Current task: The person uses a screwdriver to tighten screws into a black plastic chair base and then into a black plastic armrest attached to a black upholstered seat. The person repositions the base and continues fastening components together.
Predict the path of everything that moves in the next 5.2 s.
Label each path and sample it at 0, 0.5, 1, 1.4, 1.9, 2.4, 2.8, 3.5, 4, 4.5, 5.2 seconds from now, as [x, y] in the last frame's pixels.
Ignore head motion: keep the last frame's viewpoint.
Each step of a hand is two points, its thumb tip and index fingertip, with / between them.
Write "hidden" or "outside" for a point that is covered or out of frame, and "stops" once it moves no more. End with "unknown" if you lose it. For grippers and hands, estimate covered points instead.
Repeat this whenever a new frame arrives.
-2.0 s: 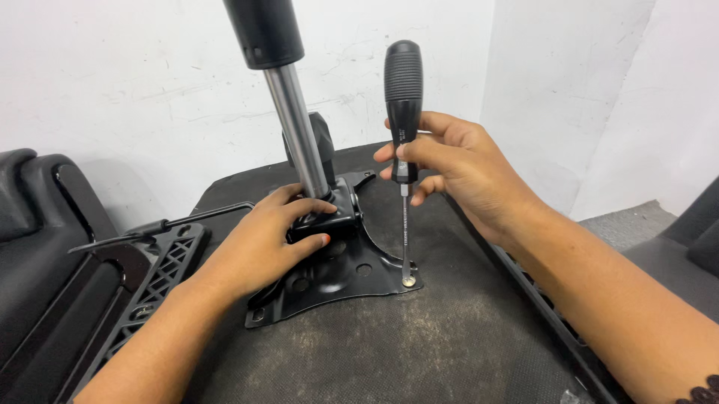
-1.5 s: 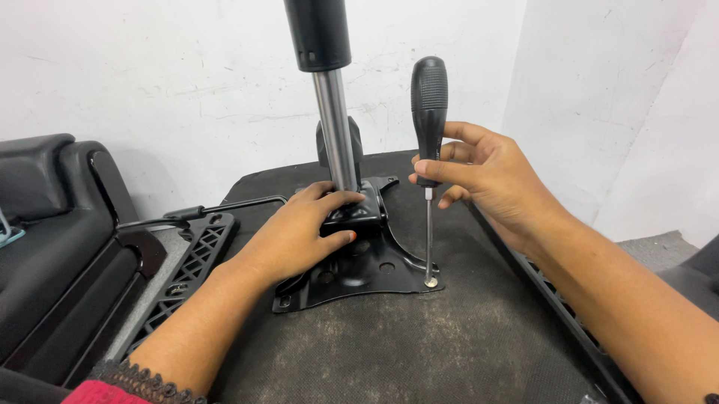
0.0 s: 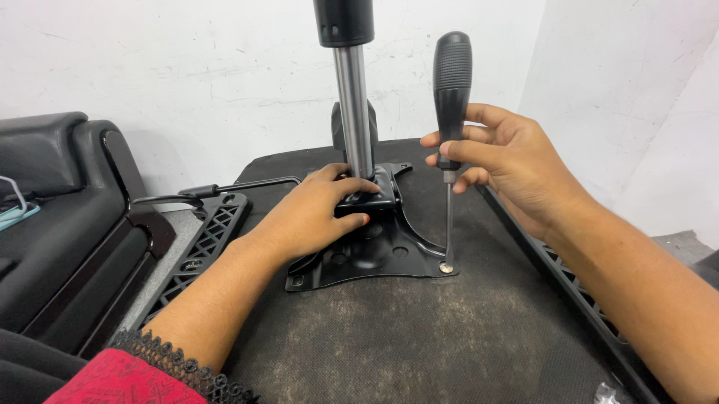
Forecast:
black-handled screwdriver: [451, 143] [457, 139] [452, 140] [458, 140] [452, 141] [446, 146] [451, 136] [453, 136] [466, 134] stops
left hand: [365, 222]/[375, 189] [365, 223]/[375, 190] [365, 222]/[375, 190] [366, 222]/[375, 189] [368, 223]/[379, 188] [371, 220]/[372, 190] [372, 215]/[372, 188] [365, 218]/[365, 194] stops
right hand: [446, 148]/[443, 116] [438, 146]/[441, 120] [450, 139]/[442, 117] [442, 139]/[441, 120] [442, 149]/[447, 118] [443, 144]/[441, 114] [447, 144]/[449, 107] [449, 138]/[456, 104] [446, 138]/[460, 104] [467, 132]/[460, 99] [465, 134]/[457, 102]

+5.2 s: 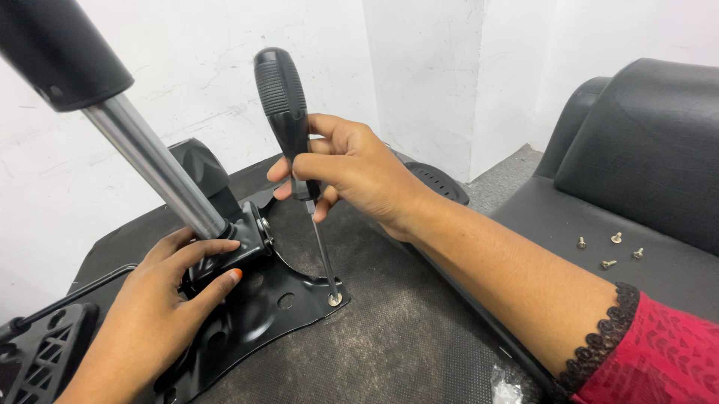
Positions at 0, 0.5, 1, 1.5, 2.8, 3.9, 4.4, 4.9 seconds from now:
black-handled screwdriver: [298, 163] [288, 166] [295, 163] [291, 167] [303, 167] [290, 169] [278, 172] [291, 167]
right hand: [292, 165]/[279, 125] [278, 175]/[285, 124] [270, 176]/[282, 132] [283, 168]/[277, 130] [282, 165]/[281, 144] [282, 177]/[275, 131] [271, 182]/[274, 142] [266, 178]/[269, 153]

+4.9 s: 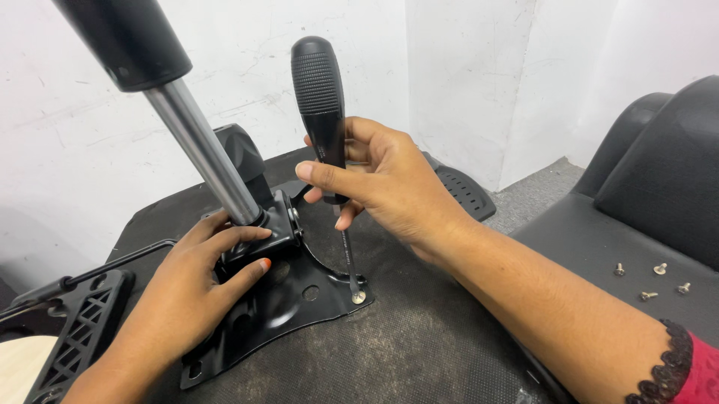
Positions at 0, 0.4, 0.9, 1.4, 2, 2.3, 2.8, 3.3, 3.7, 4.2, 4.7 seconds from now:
black-handled screwdriver: [330, 162] [316, 165] [319, 168] [320, 170] [314, 170] [308, 169] [316, 169] [306, 177] [309, 171] [309, 170] [320, 171]
left hand: [264, 267]/[262, 239] [267, 267]/[262, 235] [268, 265]/[263, 234] [256, 275]/[258, 232] [255, 273]/[253, 214] stops
right hand: [306, 171]/[309, 145] [307, 173]/[314, 132] [292, 190]/[305, 146] [292, 184]/[306, 161] [286, 179]/[305, 140] [286, 182]/[300, 167] [291, 171]/[304, 133] [295, 175]/[297, 143] [285, 188]/[298, 166] [296, 171]/[295, 144] [307, 174]/[301, 152]

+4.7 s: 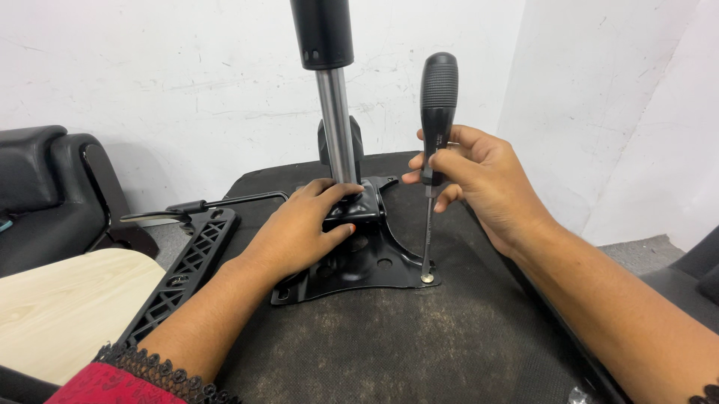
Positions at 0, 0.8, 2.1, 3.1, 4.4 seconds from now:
right hand: [426, 155]/[420, 140] [428, 151]/[421, 134] [419, 156]/[449, 108] [424, 149]/[449, 118] [427, 145]/[440, 128]

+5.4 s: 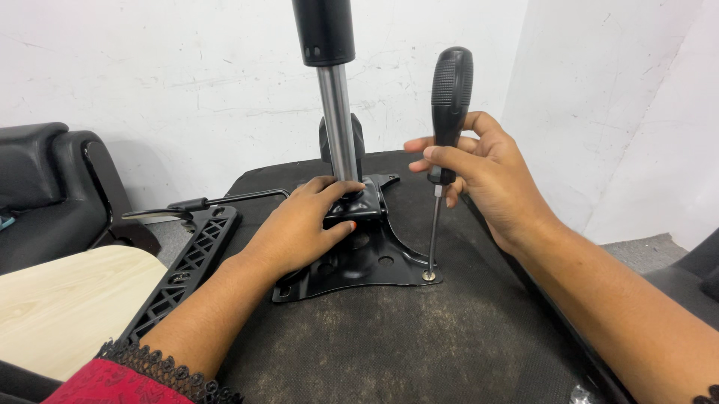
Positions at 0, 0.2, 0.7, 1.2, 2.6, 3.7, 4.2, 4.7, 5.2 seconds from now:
black-handled screwdriver: [444, 153] [439, 153] [440, 152] [439, 152] [383, 228] [385, 243] [392, 242] stops
left hand: [353, 231]/[360, 184] [352, 230]/[361, 183] [353, 230]/[360, 183] [353, 230]/[360, 185] [353, 188]/[361, 191] [372, 264]/[366, 239] [392, 250]/[384, 217] [389, 254]/[382, 232] [389, 253]/[387, 233]
right hand: [430, 149]/[438, 129] [422, 155]/[435, 135] [441, 145]/[434, 123] [420, 154]/[434, 122] [379, 251]/[372, 222] [439, 285]/[433, 276] [429, 287]/[434, 275] [434, 290]/[440, 273] [434, 292]/[447, 277]

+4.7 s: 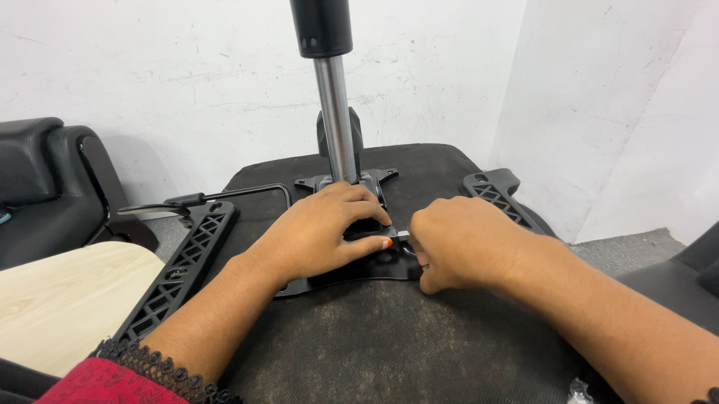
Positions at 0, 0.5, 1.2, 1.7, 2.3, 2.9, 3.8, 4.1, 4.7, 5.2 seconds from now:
black-handled screwdriver: [393, 236] [392, 235] [385, 234] [380, 234] [390, 234] [410, 196] [525, 223] [570, 240] [571, 239] [500, 182]
silver screw: [425, 268] hidden hidden [426, 267] [418, 227] [466, 193] [595, 218] [639, 253] outside outside
left hand: [389, 248]/[382, 226] [389, 247]/[386, 227] [376, 238]/[376, 220] [379, 246]/[375, 228] [388, 247]/[387, 224] [422, 204]/[417, 192] [574, 201]/[570, 194] [623, 217]/[620, 216] [626, 213]/[621, 213] [538, 153]/[529, 144]
right hand: [434, 284]/[440, 268] [434, 287]/[448, 271] [427, 275]/[419, 266] [435, 267]/[432, 253] [426, 221]/[423, 214] [471, 200]/[470, 184] [592, 223]/[584, 219] [628, 264]/[621, 269] [696, 246]/[712, 244] [524, 183]/[543, 173]

